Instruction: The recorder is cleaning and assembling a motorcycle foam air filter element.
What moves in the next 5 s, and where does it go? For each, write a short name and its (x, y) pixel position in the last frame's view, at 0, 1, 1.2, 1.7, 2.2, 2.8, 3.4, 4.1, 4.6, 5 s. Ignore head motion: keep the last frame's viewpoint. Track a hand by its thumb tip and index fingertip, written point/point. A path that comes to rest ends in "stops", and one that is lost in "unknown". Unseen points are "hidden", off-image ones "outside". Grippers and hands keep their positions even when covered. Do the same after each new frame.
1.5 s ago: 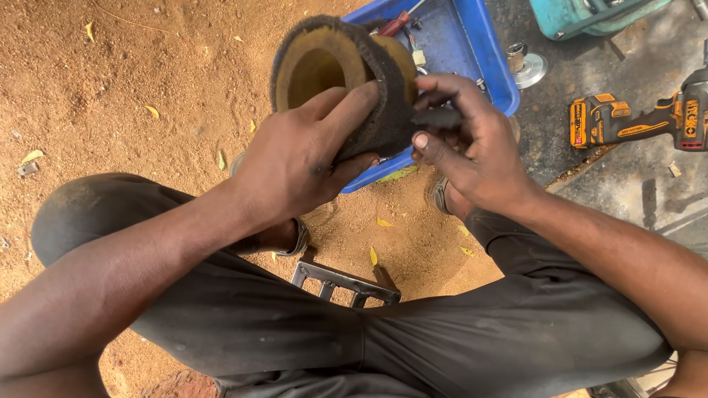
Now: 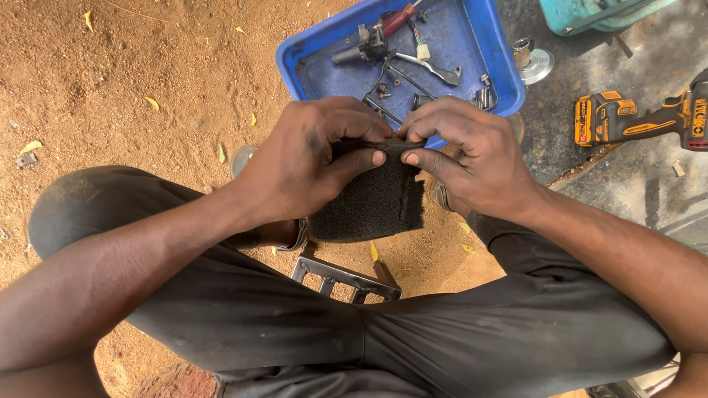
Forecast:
black and yellow foam air filter element: (367, 190) (363, 181) (362, 187) (363, 200) (363, 196) (358, 186) (348, 190) (346, 184) (345, 185) (339, 154)
left hand: (382, 158)/(383, 143) (387, 140)/(377, 135) (385, 149)/(375, 144) (384, 146)/(375, 147) (382, 137)/(367, 144) (369, 112)/(344, 136) (368, 122)/(356, 137) (367, 109)/(357, 122) (368, 115)/(354, 128) (346, 81)/(331, 102)
right hand: (407, 160)/(412, 144) (430, 156)/(448, 128) (419, 184)/(436, 153) (414, 196)/(420, 121) (424, 189)/(424, 138) (426, 203)/(404, 117) (412, 229)/(394, 126) (410, 221)/(398, 112) (410, 219)/(394, 116) (405, 209)/(401, 103)

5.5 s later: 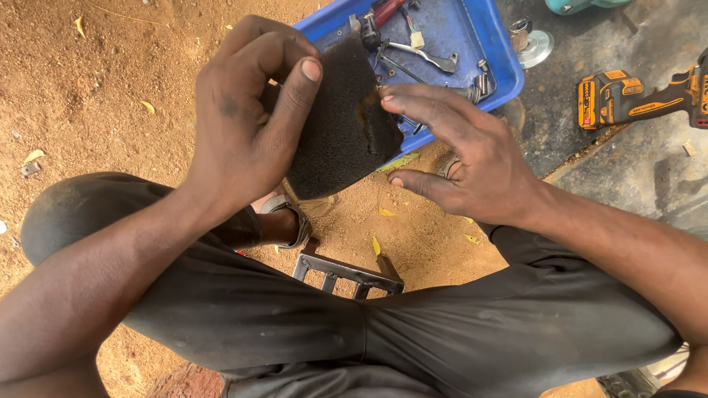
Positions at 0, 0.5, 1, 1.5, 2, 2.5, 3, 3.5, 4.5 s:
black and yellow foam air filter element: (337, 119) (345, 126) (349, 141) (374, 162) (371, 131) (366, 151) (352, 185) stops
left hand: (317, 62)/(307, 81) (333, 81)/(314, 88) (349, 111)/(328, 83) (368, 142)/(350, 81) (373, 180)/(370, 104) (355, 147)/(366, 127) (359, 150)/(364, 136) (364, 162)/(364, 142) (367, 167)/(366, 147)
right hand: (391, 188)/(389, 103) (398, 169)/(388, 130) (397, 160)/(393, 137) (399, 156)/(395, 137) (403, 146)/(402, 136) (404, 146)/(398, 148) (402, 146)/(393, 141) (415, 135)/(412, 128) (393, 167)/(392, 152)

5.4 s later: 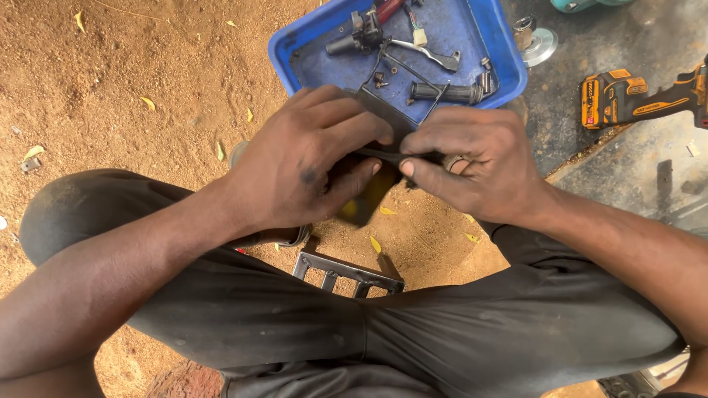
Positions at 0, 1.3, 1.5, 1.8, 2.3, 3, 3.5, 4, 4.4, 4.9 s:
black and yellow foam air filter element: (371, 160) (383, 172) (380, 172) (379, 173) (382, 145) (379, 169) (379, 186) (375, 204) (371, 200) (371, 195)
left hand: (371, 171)/(381, 140) (393, 193)/(377, 174) (393, 192)/(373, 174) (389, 191)/(372, 175) (386, 174)/(367, 152) (382, 156)/(367, 142) (384, 158)/(379, 138) (382, 163)/(374, 150) (380, 158)/(373, 146) (379, 164)/(371, 147)
right hand: (404, 164)/(406, 154) (394, 197)/(407, 175) (397, 186)/(405, 170) (394, 180)/(402, 167) (406, 155)/(412, 141) (419, 137)/(418, 128) (419, 138)/(416, 132) (406, 155)/(409, 144) (411, 151)/(414, 141) (410, 150)/(412, 141)

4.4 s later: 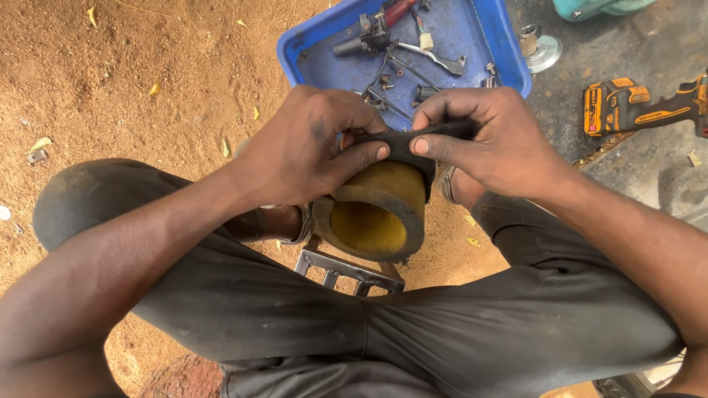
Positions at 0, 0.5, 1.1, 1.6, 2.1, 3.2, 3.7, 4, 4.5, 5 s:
black and yellow foam air filter element: (376, 193) (376, 189) (387, 168) (390, 171) (387, 147) (399, 166) (398, 160) (397, 158) (400, 148) (401, 147)
left hand: (386, 152)/(380, 140) (385, 158)/(378, 141) (368, 146)/(373, 127) (376, 151)/(391, 128) (368, 128)/(371, 115) (398, 152)/(385, 104) (373, 150)/(374, 99) (364, 144)/(371, 98) (361, 134)/(364, 98) (369, 134)/(358, 91)
right hand: (416, 147)/(420, 137) (416, 145)/(418, 137) (420, 150)/(424, 135) (420, 144)/(420, 112) (420, 132)/(430, 125) (412, 157)/(421, 132) (417, 141)/(427, 115) (419, 141)/(429, 115) (429, 122)/(431, 98) (429, 120)/(433, 99)

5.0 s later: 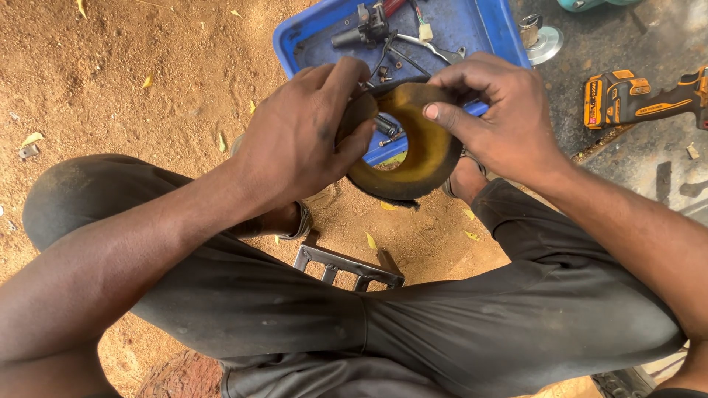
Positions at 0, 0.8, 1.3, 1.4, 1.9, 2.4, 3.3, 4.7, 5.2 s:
black and yellow foam air filter element: (400, 142) (408, 150) (399, 173) (399, 174) (397, 174) (400, 180) (397, 183) (403, 174) (405, 171)
left hand: (368, 128)/(357, 84) (368, 148)/(339, 134) (371, 150)/(349, 137) (371, 151)/(350, 136) (366, 154)/(353, 138) (388, 159)/(355, 146) (382, 156)/(360, 142) (373, 163)/(369, 148) (387, 162)/(376, 142)
right hand: (429, 113)/(432, 93) (421, 135)/(440, 83) (409, 157)/(419, 121) (410, 152)/(415, 121) (405, 157)/(408, 111) (407, 161)/(405, 116) (404, 170)/(404, 123) (412, 169)/(403, 129) (414, 158)/(407, 134)

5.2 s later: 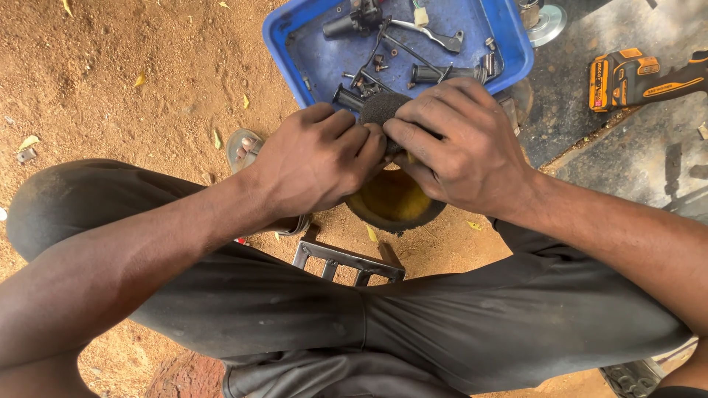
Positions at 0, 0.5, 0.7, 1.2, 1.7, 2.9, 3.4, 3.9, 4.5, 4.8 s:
black and yellow foam air filter element: (394, 165) (398, 158) (400, 152) (391, 171) (387, 179) (391, 178) (389, 170) (391, 171) (383, 144) (368, 117)
left hand: (375, 157)/(362, 136) (386, 160)/(358, 142) (387, 175)/(366, 94) (366, 160)/(338, 142) (362, 167)/(331, 153) (364, 162)/(343, 145) (365, 166)/(342, 146) (364, 170)/(346, 149) (357, 150)/(348, 104) (344, 118)/(327, 70)
right hand: (403, 151)/(393, 127) (403, 152)/(397, 127) (408, 144)/(401, 126) (395, 153)/(389, 111) (394, 166)/(386, 118) (403, 152)/(397, 127) (400, 164)/(392, 111) (402, 164)/(394, 116) (392, 173)/(385, 91) (385, 163)/(388, 132)

